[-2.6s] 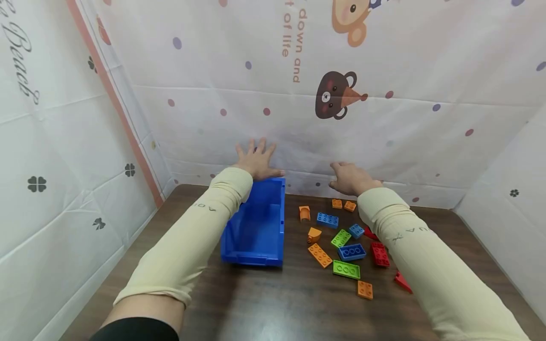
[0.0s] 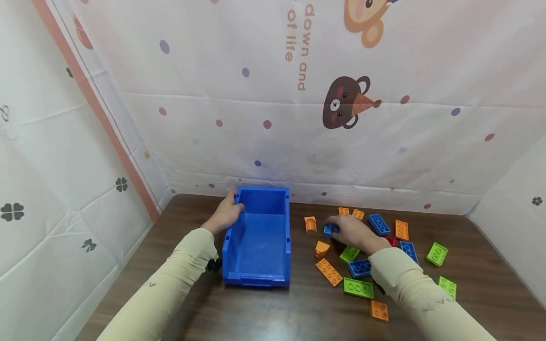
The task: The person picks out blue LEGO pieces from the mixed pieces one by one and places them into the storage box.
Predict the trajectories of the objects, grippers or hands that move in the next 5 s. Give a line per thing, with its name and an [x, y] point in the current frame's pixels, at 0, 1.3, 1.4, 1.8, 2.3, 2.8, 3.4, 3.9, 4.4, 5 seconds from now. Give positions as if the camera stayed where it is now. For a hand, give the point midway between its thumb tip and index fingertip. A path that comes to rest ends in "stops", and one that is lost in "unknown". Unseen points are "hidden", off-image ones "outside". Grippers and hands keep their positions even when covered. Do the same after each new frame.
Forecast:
light blue 2x4 LEGO brick: [332, 229] [329, 221] [328, 219] [321, 213] [319, 208] [322, 205] [322, 202] [316, 202] [304, 206] [295, 210]
right hand: [330, 233] [328, 222] [327, 220] [320, 213] [319, 207] [323, 204] [323, 201] [316, 202] [303, 205] [293, 210]

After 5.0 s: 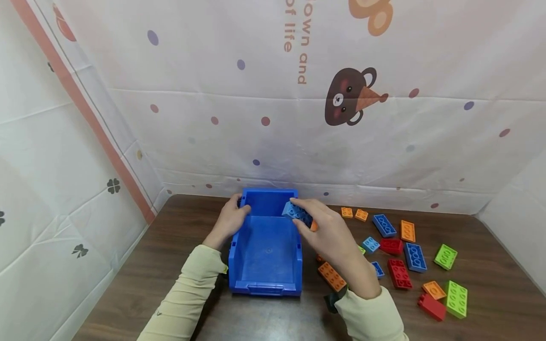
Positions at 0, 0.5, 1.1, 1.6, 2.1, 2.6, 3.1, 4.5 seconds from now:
light blue 2x4 LEGO brick: [296, 213] [288, 218] [279, 223] [272, 227] [270, 229] [264, 234] [260, 241] [253, 257]
right hand: [293, 212] [284, 218] [275, 223] [268, 228] [264, 230] [259, 234] [253, 242] [249, 260]

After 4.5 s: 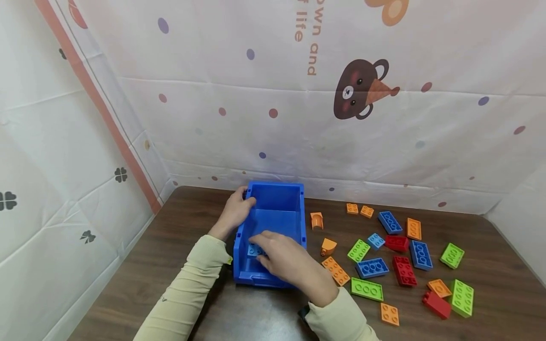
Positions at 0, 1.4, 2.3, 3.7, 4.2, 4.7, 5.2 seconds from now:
light blue 2x4 LEGO brick: [258, 250] [255, 259] [258, 261] [258, 260] [264, 261] stops
right hand: [253, 252] [251, 260] [255, 260] [255, 258] [261, 249] [283, 233] [309, 221]

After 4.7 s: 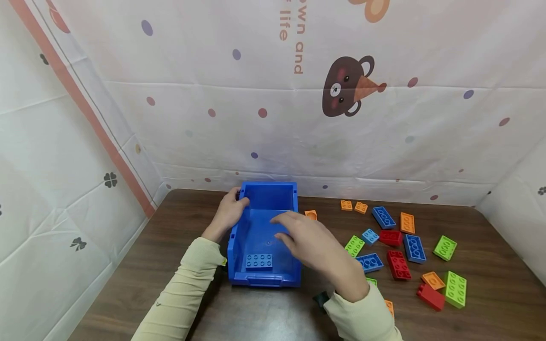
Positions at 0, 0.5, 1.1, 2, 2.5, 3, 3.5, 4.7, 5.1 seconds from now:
right hand: [275, 232] [301, 220] [328, 210] [348, 208] [355, 216] [361, 220] [367, 227] [366, 233] [367, 233]

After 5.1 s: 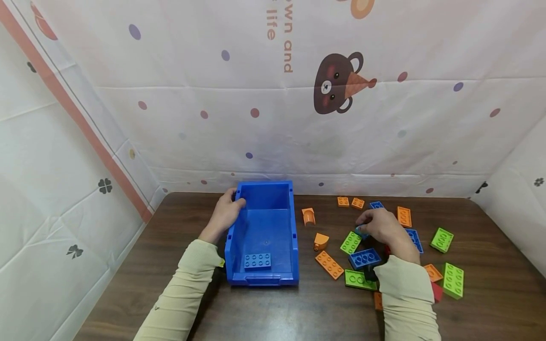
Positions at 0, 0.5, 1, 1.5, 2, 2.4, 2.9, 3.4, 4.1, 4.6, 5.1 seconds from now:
light blue 2x2 LEGO brick: [362, 230] [360, 226] [357, 220] [353, 216] [350, 211] [345, 207] [330, 206] [320, 207] [302, 213] [292, 217] [282, 222]
right hand: [363, 230] [363, 224] [360, 217] [355, 213] [351, 207] [346, 205] [331, 205] [320, 208] [301, 214] [290, 219] [278, 225]

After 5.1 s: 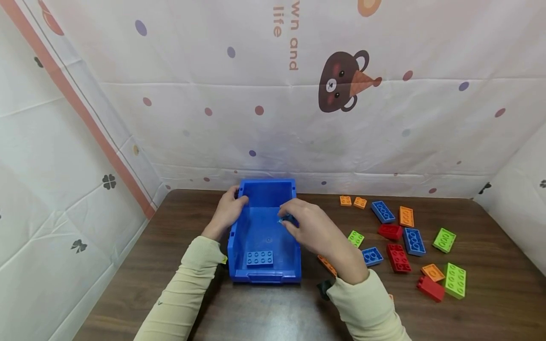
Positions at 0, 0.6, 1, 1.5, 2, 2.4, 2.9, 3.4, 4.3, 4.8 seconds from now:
light blue 2x2 LEGO brick: [286, 220] [273, 228] [269, 229] [264, 231] [263, 233] [262, 235] hidden hidden [263, 232] [266, 226]
right hand: [281, 222] [267, 232] [264, 234] [260, 236] [260, 239] [260, 240] [263, 243] [266, 244] [261, 238] [258, 228]

